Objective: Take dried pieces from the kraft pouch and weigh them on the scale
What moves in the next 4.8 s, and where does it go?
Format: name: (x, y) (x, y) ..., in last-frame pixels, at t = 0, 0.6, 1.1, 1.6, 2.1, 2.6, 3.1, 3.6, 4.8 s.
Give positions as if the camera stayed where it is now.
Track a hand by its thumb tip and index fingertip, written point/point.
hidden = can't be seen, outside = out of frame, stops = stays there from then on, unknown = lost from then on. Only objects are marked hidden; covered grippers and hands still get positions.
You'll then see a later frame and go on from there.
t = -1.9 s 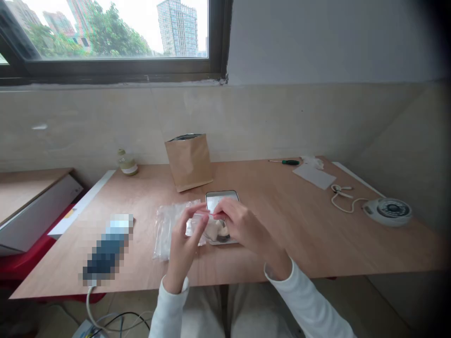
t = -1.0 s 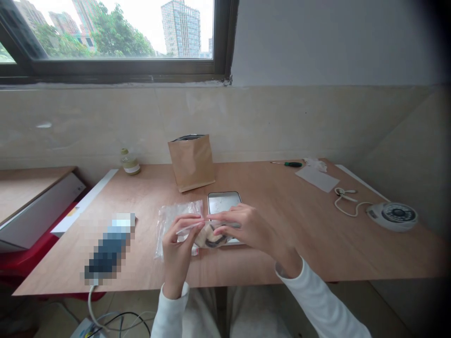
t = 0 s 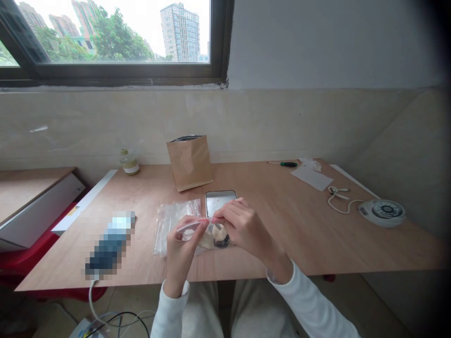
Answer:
clear zip bag filled with dried pieces: (210, 235) (212, 237) (210, 234) (207, 231) (215, 236) (220, 235) (218, 244) (216, 249) (213, 249)
left hand: (207, 224)/(208, 225) (208, 224)/(209, 227) (209, 224)/(208, 228) (191, 222)/(193, 226) (206, 226)/(206, 228) (211, 225)/(211, 228) (207, 234)/(208, 239) (207, 238)/(208, 241) (209, 244)/(213, 242)
right hand: (217, 216)/(217, 226) (212, 222)/(213, 225) (212, 221)/(216, 223) (229, 216)/(224, 220) (237, 226)/(233, 222) (240, 224)/(236, 222) (228, 234)/(225, 234) (227, 233)/(222, 235) (224, 235)/(217, 244)

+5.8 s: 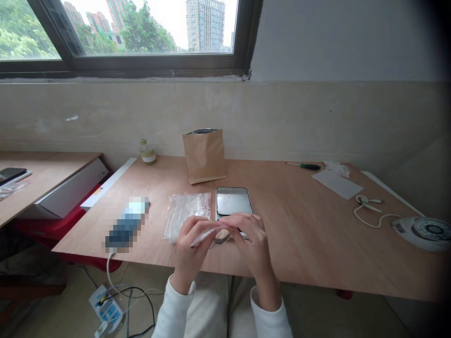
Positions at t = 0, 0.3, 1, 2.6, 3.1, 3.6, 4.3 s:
clear zip bag filled with dried pieces: (221, 234) (226, 236) (229, 233) (290, 213) (274, 210) (266, 190) (276, 192)
kraft paper pouch: (205, 156) (205, 156) (205, 156) (205, 156) (205, 156) (205, 156) (199, 163)
smartphone with charging cable: (127, 223) (127, 223) (127, 223) (130, 217) (119, 217) (109, 217) (104, 221)
left hand: (214, 230)/(218, 227) (215, 230)/(223, 225) (178, 214)/(199, 219) (143, 217)/(113, 211) unknown
right hand: (232, 224)/(223, 225) (244, 220)/(236, 227) (257, 221)/(252, 229) (302, 205)/(301, 208) (277, 213)/(292, 205) (264, 191)/(278, 186) (213, 154)/(207, 154)

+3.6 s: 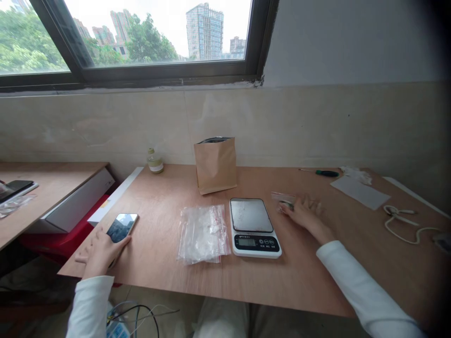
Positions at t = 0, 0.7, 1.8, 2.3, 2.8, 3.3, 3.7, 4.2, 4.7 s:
clear zip bag filled with dried pieces: (287, 202) (303, 207) stops
kraft paper pouch: (216, 165) (213, 174) (223, 191) stops
single brown dried slice: hidden hidden hidden hidden hidden (268, 205) (253, 209) (258, 214) (258, 214)
left hand: (130, 230)/(100, 225) (207, 209)/(195, 195) (219, 203)/(219, 201) (218, 202)/(216, 199) (214, 203)/(212, 200) (211, 199)/(210, 197) (211, 199)/(210, 198) (215, 204)/(213, 202) (215, 207)/(215, 205)
right hand: (282, 202)/(296, 195) (229, 164)/(222, 164) unknown

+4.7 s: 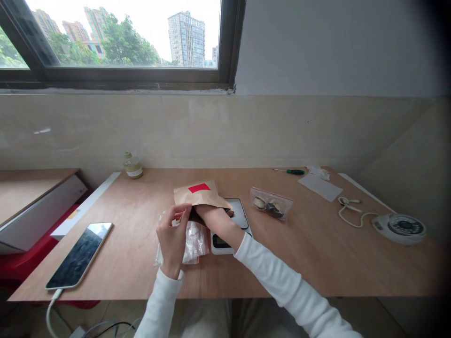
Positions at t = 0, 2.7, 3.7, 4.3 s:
right hand: (196, 202)/(190, 199) (208, 206)/(194, 201) (219, 219)/(205, 211) (216, 221)/(205, 213)

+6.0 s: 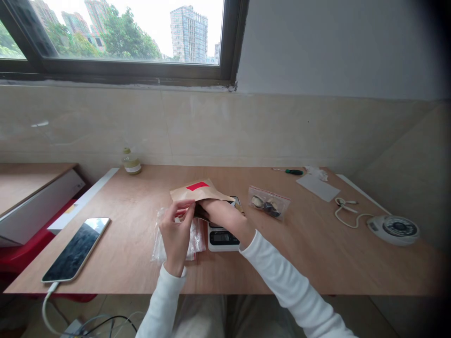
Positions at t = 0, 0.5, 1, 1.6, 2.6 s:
handful of tan dried pieces: hidden (214, 204) (244, 208) (237, 211) (237, 211)
left hand: (194, 205)/(193, 203) (192, 200)/(190, 198) (188, 196)/(185, 194) (189, 207)/(187, 204) (187, 208)/(185, 207)
right hand: (199, 206)/(194, 201) (217, 212)/(210, 201) (253, 198)/(242, 199) (211, 222)/(196, 209) (193, 206)/(186, 205)

